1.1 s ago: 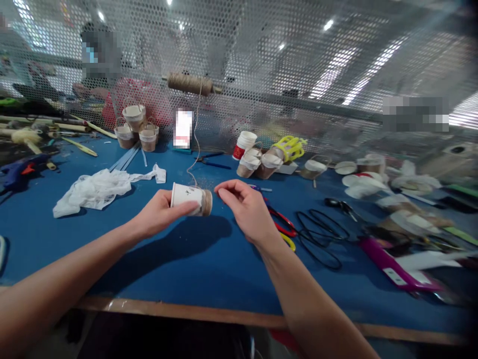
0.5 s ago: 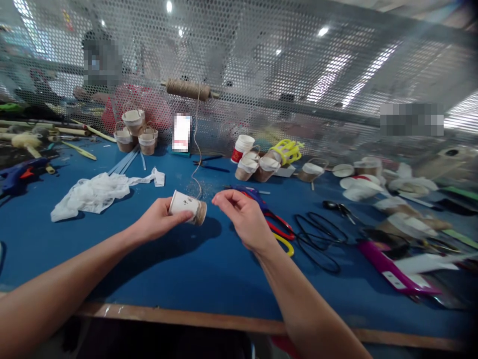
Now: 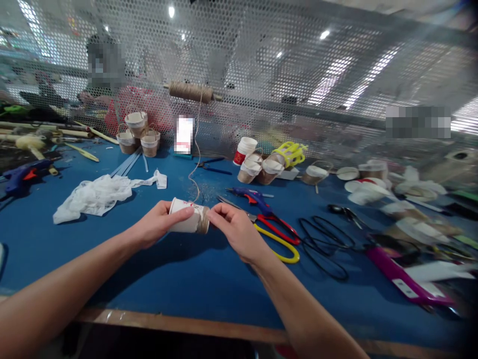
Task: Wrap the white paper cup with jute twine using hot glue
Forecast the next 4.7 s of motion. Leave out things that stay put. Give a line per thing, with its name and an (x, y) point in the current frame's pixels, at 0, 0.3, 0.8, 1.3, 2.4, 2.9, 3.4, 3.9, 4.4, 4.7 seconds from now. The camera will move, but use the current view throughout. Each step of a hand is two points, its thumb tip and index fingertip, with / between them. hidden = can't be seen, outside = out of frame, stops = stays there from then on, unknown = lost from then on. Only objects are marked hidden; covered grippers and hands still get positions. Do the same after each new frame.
white paper cup: (190, 217) (189, 214) (190, 216) (184, 211) (181, 200) (181, 200) (181, 201) (180, 202) (179, 204) (180, 206)
blue hot glue gun: (253, 197) (253, 197) (253, 197) (252, 196) (236, 212) (235, 214) (235, 216) (236, 219) (235, 222) (236, 223)
jute twine strand: (191, 176) (191, 176) (187, 175) (184, 173) (182, 170) (181, 170) (182, 170) (183, 172) stops
left hand: (196, 211)/(200, 217) (199, 220)/(200, 226) (196, 214)/(196, 221) (189, 206)/(191, 210) (187, 205)/(187, 208) (185, 203)/(186, 208) (187, 201)/(190, 203) (186, 199)/(188, 202) stops
right hand: (206, 210)/(209, 221) (209, 212)/(195, 203) (218, 202)/(197, 203) (257, 189)/(257, 188) (225, 228)/(215, 230) (236, 229)/(219, 225) (242, 232)/(220, 226) (243, 234)/(223, 229) (243, 237)/(222, 231) (244, 236)/(224, 233)

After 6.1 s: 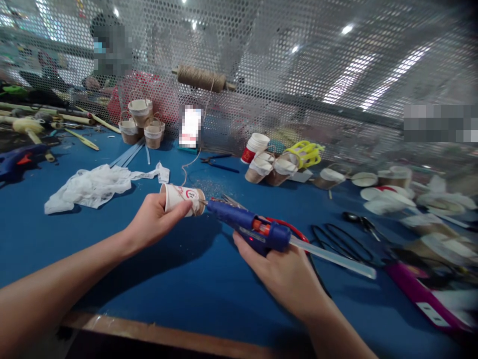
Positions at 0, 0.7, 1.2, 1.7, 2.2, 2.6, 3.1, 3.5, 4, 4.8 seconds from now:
left hand: (190, 204)/(192, 209) (191, 210)/(191, 219) (192, 211)/(190, 222) (189, 203)/(190, 210) (190, 201)/(192, 206) stops
right hand: (251, 242)/(228, 233) (257, 239)/(234, 230) (257, 241)/(233, 231) (253, 244)/(229, 235) (257, 246)/(230, 236) (249, 243)/(230, 240) (245, 239)/(233, 243) (245, 237)/(233, 244) (246, 237)/(229, 241) (245, 239)/(235, 246)

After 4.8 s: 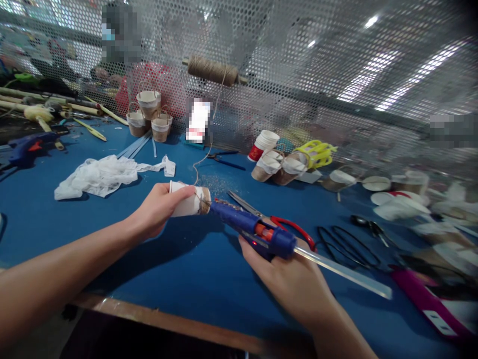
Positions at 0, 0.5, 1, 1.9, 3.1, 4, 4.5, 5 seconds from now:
white paper cup: (190, 198) (190, 199) (190, 198) (194, 198) (199, 206) (206, 229) (206, 232) (208, 235)
blue hot glue gun: (255, 228) (255, 229) (257, 228) (266, 227) (262, 191) hidden hidden hidden
jute twine strand: (196, 164) (196, 164) (195, 162) (199, 161) (203, 159) (243, 169) (242, 171) (234, 176)
left hand: (200, 188)/(199, 198) (198, 187)/(197, 198) (199, 187)/(199, 198) (199, 203)/(200, 213) (204, 220)/(194, 232) (215, 230)/(216, 238) (216, 232)/(216, 241) (216, 240)/(220, 245)
right hand: (252, 235)/(241, 242) (253, 236)/(243, 242) (252, 235)/(243, 241) (256, 239)/(244, 234) (264, 189)/(264, 192) (246, 187)/(242, 189) (246, 188)/(245, 190) (237, 190)/(236, 195)

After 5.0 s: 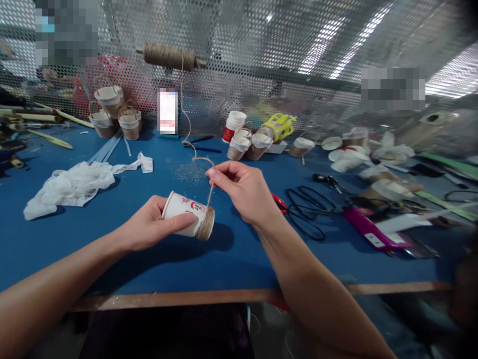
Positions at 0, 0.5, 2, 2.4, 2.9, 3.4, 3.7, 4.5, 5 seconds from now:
white paper cup: (189, 216) (188, 214) (174, 196) (173, 194) (173, 193) (183, 192) (181, 199) (182, 202) (181, 196)
blue hot glue gun: hidden hidden (244, 171) (244, 171) (244, 171) (244, 171) (244, 171) (240, 169) (245, 151)
jute twine strand: (203, 159) (198, 165) (183, 153) (179, 151) (179, 146) (185, 146) (179, 149) (176, 149) (173, 146)
left hand: (196, 219)/(200, 222) (194, 224)/(193, 229) (182, 183)/(183, 190) (180, 184)/(182, 190) (177, 171)/(183, 183) (193, 183)/(195, 187) (190, 185)/(189, 196) (192, 196)/(193, 199) (190, 195)/(191, 199)
right hand: (207, 171)/(208, 176) (202, 177)/(204, 185) (202, 173)/(205, 179) (183, 201)/(197, 200) (188, 206)/(199, 204) (200, 190)/(206, 197) (204, 188)/(203, 185) (245, 166)/(251, 173) (239, 167)/(241, 167)

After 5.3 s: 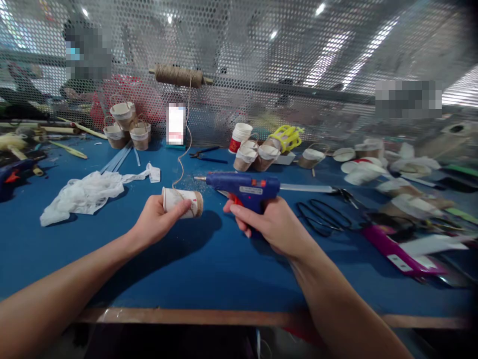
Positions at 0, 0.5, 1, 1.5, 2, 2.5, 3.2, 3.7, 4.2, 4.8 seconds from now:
blue hot glue gun: (245, 187) (245, 202) (245, 205) (250, 206) (247, 207) (249, 211) (249, 214) stops
left hand: (191, 203)/(193, 208) (191, 203)/(195, 205) (191, 202)/(196, 202) (191, 200)/(194, 205) (192, 199)/(194, 204) (191, 195)/(195, 198) stops
right hand: (229, 205)/(226, 207) (229, 215)/(242, 229) (229, 219)/(241, 232) (233, 220)/(246, 236) (232, 219)/(246, 238) (240, 227)/(233, 225) (238, 226)/(237, 226) (243, 228)/(235, 226) (241, 223)/(238, 234) (242, 223)/(242, 235)

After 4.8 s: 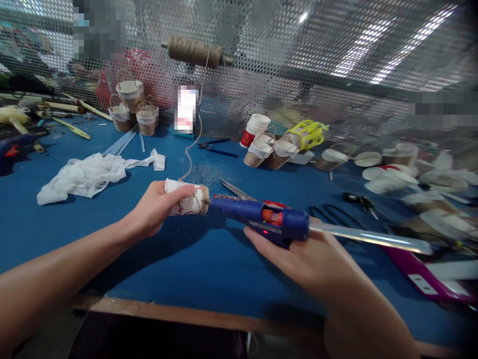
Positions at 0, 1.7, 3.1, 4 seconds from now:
blue hot glue gun: (262, 216) (264, 217) (272, 212) (273, 212)
jute twine strand: (187, 150) (186, 150) (193, 143) (195, 143)
left hand: (198, 187)/(202, 191) (199, 189)/(201, 192) (198, 211)/(206, 213) (196, 211)/(205, 214)
right hand: (253, 224)/(251, 236) (252, 228)/(250, 234) (264, 230)/(244, 229) (265, 229)/(250, 226)

